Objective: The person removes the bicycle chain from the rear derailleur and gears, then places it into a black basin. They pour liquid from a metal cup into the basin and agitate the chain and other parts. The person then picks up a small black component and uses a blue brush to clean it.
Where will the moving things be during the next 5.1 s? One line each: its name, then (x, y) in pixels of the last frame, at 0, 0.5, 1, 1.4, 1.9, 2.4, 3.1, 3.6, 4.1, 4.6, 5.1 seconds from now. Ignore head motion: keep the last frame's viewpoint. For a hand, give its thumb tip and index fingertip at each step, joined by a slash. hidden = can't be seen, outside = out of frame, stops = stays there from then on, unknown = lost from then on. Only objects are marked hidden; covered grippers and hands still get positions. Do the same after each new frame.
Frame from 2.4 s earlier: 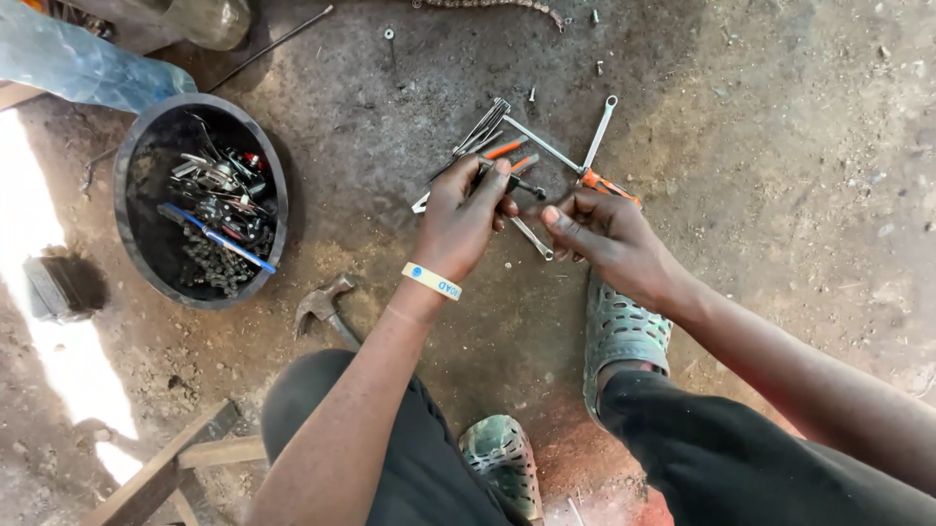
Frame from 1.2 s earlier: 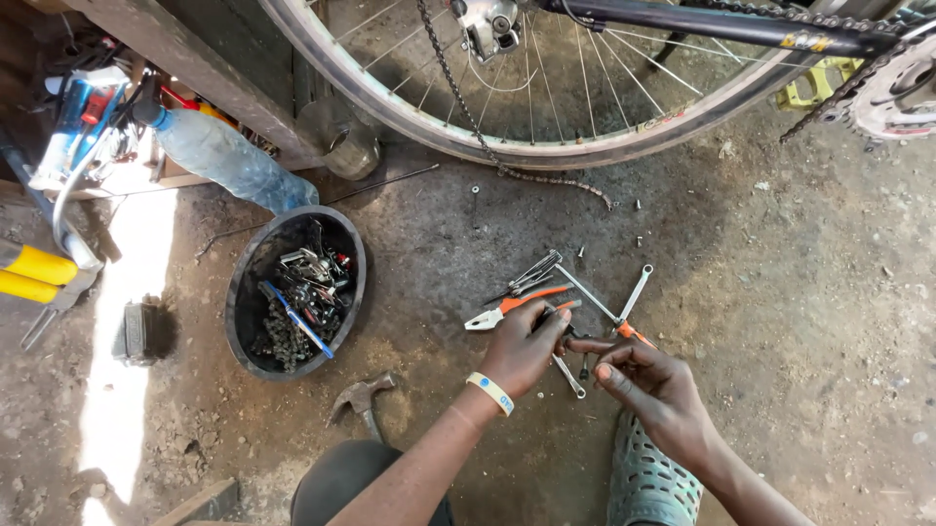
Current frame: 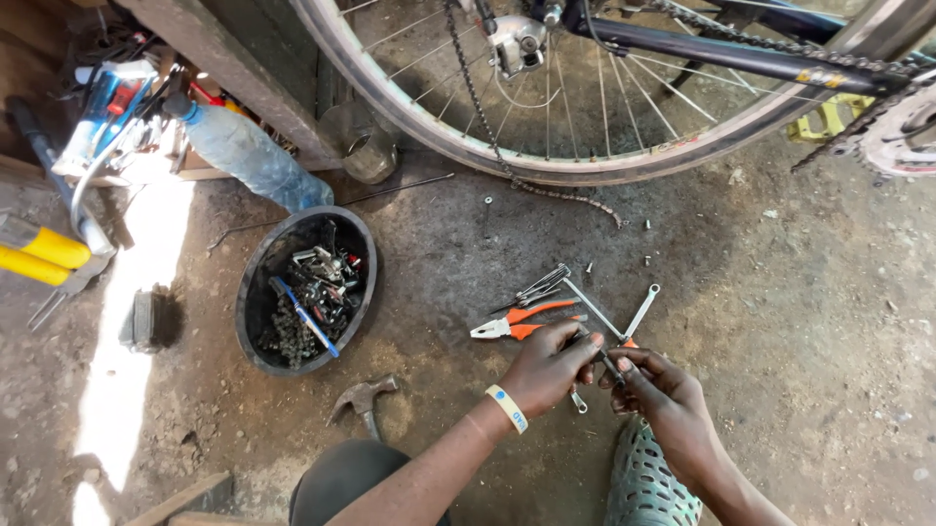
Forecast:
left hand: (599, 338)/(590, 364) (615, 343)/(590, 353) (595, 351)/(603, 349) (609, 355)/(606, 354) (616, 361)/(611, 360) (608, 349)/(598, 349) (606, 341)/(595, 341) (602, 343)/(599, 342) (612, 350)/(601, 350) (624, 365)/(615, 356) (628, 359)/(623, 351)
right hand: (623, 368)/(608, 358) (609, 370)/(603, 406) (623, 367)/(614, 391) (626, 366)/(616, 393) (624, 362)/(615, 376) (623, 368)/(616, 384) (609, 377)/(603, 382) (605, 396)/(614, 338) (621, 384)/(622, 349) (641, 363)/(638, 422) (638, 367)/(617, 397)

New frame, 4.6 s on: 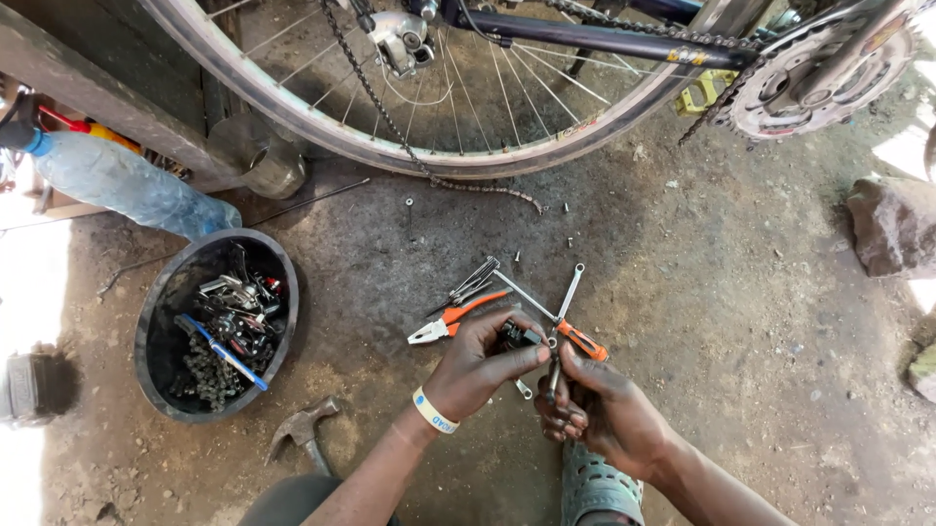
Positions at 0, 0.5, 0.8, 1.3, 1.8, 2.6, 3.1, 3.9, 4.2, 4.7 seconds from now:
black chain breaker tool: (532, 339) (533, 334) (525, 332) (520, 322) (541, 353) (531, 338) (549, 352) (636, 338) (653, 353) (631, 345)
bicycle chain: (430, 177) (430, 177) (430, 177) (430, 177) (430, 177) (430, 177) (430, 177) (439, 173) (437, 175) (475, 147)
left hand: (547, 351)/(537, 344) (548, 345)/(544, 337) (537, 336)/(528, 330) (528, 326)/(525, 314) (535, 344)/(528, 350) (524, 326)/(520, 340) (553, 334)/(547, 350) (519, 212)/(533, 196) (526, 214)/(539, 199) (552, 208)/(555, 207)
right hand: (564, 346)/(567, 403) (561, 350)/(547, 382) (566, 347)/(559, 321) (543, 386)/(541, 327) (537, 381)/(543, 322) (541, 372)/(535, 324) (550, 358)/(542, 372) (639, 341)/(640, 362) (660, 356)/(663, 381) (652, 332)/(646, 369)

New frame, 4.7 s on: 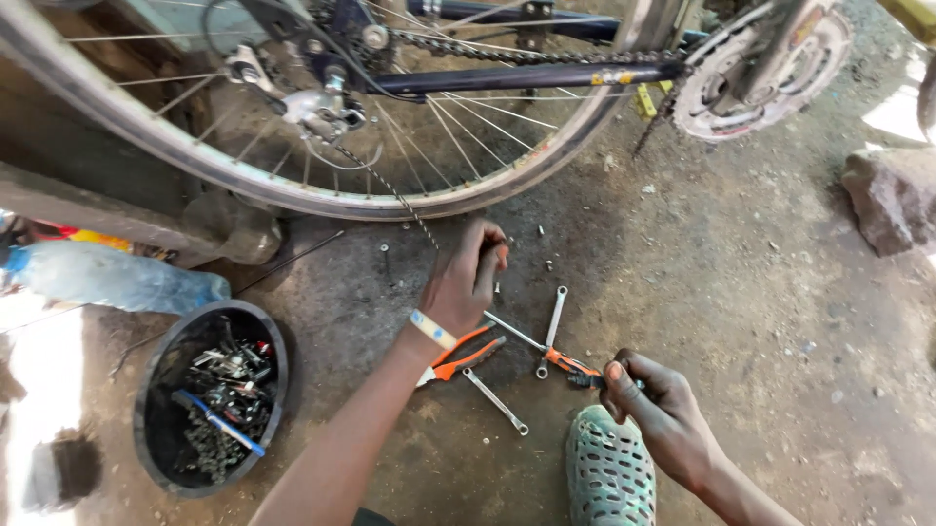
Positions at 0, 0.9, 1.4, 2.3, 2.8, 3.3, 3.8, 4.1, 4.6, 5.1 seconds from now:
black chain breaker tool: (594, 381) (519, 453) (528, 451) (533, 469) (535, 475) (539, 468) (547, 470) (549, 457) stops
bicycle chain: (405, 205) (308, 302) (322, 303) (330, 316) (335, 316) (368, 311) (380, 303) (337, 317) stops
left hand: (496, 251)/(498, 250) (435, 426)/(439, 420) (442, 421)/(461, 397) (441, 415)/(425, 391) (419, 390)/(424, 399) (355, 355)/(330, 307) (465, 427)/(453, 361) (468, 421)/(448, 377) (458, 439)/(438, 404) (459, 433)/(444, 410)
right hand: (612, 367)/(613, 406) (503, 425)/(496, 405) (514, 419)/(507, 398) (515, 434)/(503, 414) (516, 438)/(510, 421) (525, 433)/(516, 409) (531, 432)/(521, 409) (538, 418)/(529, 402) stops

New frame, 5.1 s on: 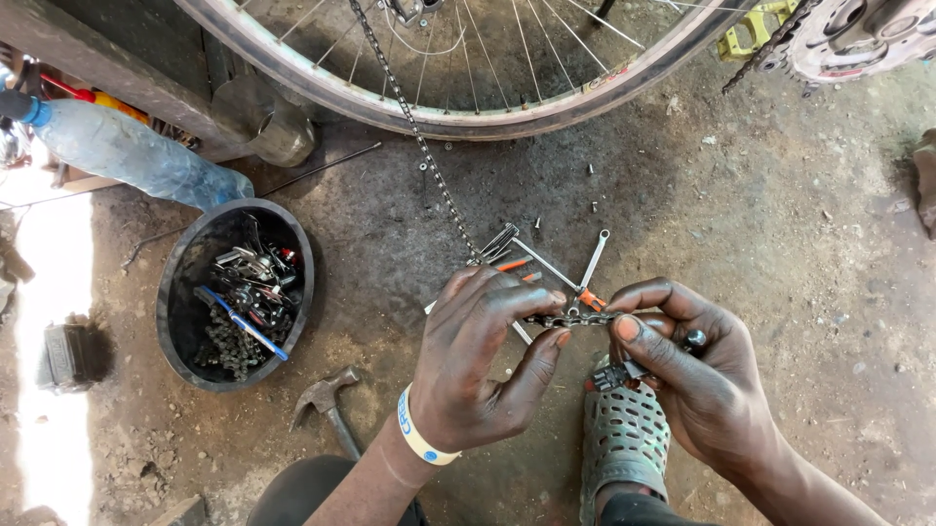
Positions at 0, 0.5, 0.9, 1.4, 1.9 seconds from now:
left hand: (561, 332)/(553, 303) (559, 329)/(545, 310) (558, 327)/(544, 323) (554, 317)/(538, 315) (565, 330)/(554, 328)
right hand: (623, 330)/(610, 314) (626, 328)/(609, 314) (620, 328)/(606, 312) (625, 321)/(599, 306) (611, 334)/(589, 320)

